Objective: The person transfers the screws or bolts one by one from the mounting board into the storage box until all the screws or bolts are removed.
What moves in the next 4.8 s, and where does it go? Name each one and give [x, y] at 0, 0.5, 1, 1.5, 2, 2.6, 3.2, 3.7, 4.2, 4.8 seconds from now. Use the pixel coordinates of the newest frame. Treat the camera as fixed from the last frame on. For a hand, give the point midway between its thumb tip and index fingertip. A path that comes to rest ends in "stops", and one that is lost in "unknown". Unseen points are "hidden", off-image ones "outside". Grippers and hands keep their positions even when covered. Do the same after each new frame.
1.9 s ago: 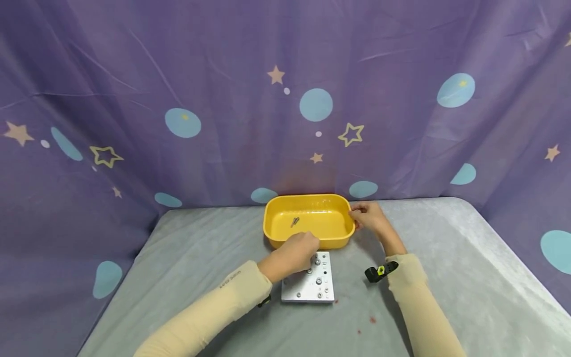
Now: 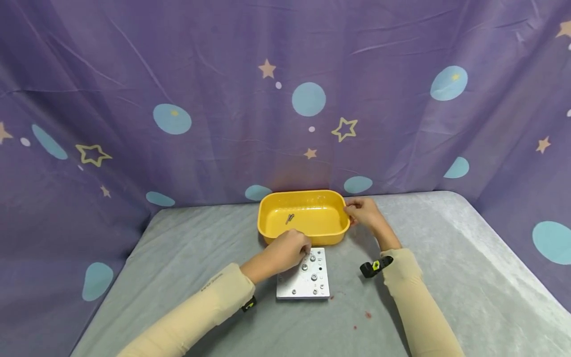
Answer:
small silver screw: hidden hidden [304, 251] [302, 248] [295, 238] [291, 217] [293, 207] [294, 202] hidden hidden
left hand: [301, 253] [299, 254] [299, 253] [297, 246] [291, 233] [287, 215] [286, 201] [288, 198] stops

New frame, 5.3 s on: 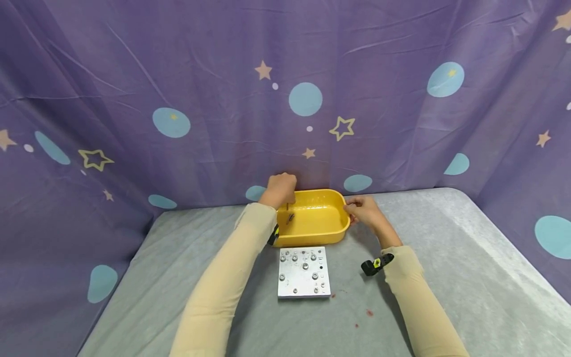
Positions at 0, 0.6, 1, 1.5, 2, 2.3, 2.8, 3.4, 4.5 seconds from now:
left hand: [284, 196] [282, 197] [277, 201] [277, 213] [278, 213] [278, 210] [277, 214] [277, 210] [276, 208]

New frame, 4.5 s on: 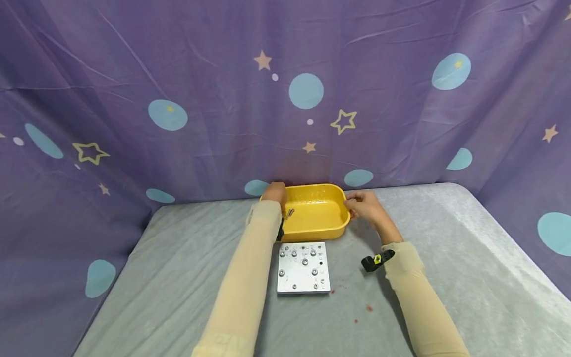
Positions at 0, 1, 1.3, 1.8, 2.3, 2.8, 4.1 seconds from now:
left hand: [276, 203] [275, 202] [274, 203] [275, 202] [290, 193] [284, 220] [281, 248]

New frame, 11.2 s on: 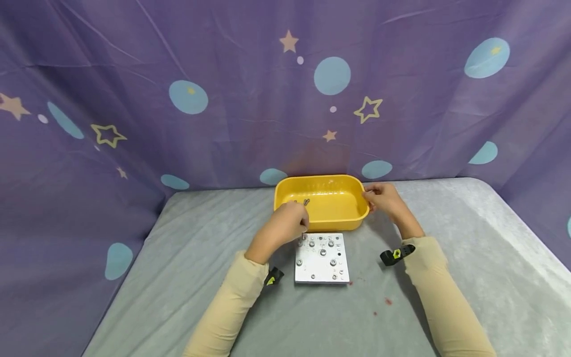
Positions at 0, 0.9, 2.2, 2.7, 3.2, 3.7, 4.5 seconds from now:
small silver screw: [303, 235] [303, 226] [297, 197] [295, 190] [298, 185] [307, 182] [318, 183]
left hand: [293, 227] [299, 218] [291, 191] [291, 184] [294, 178] [301, 176] [313, 179]

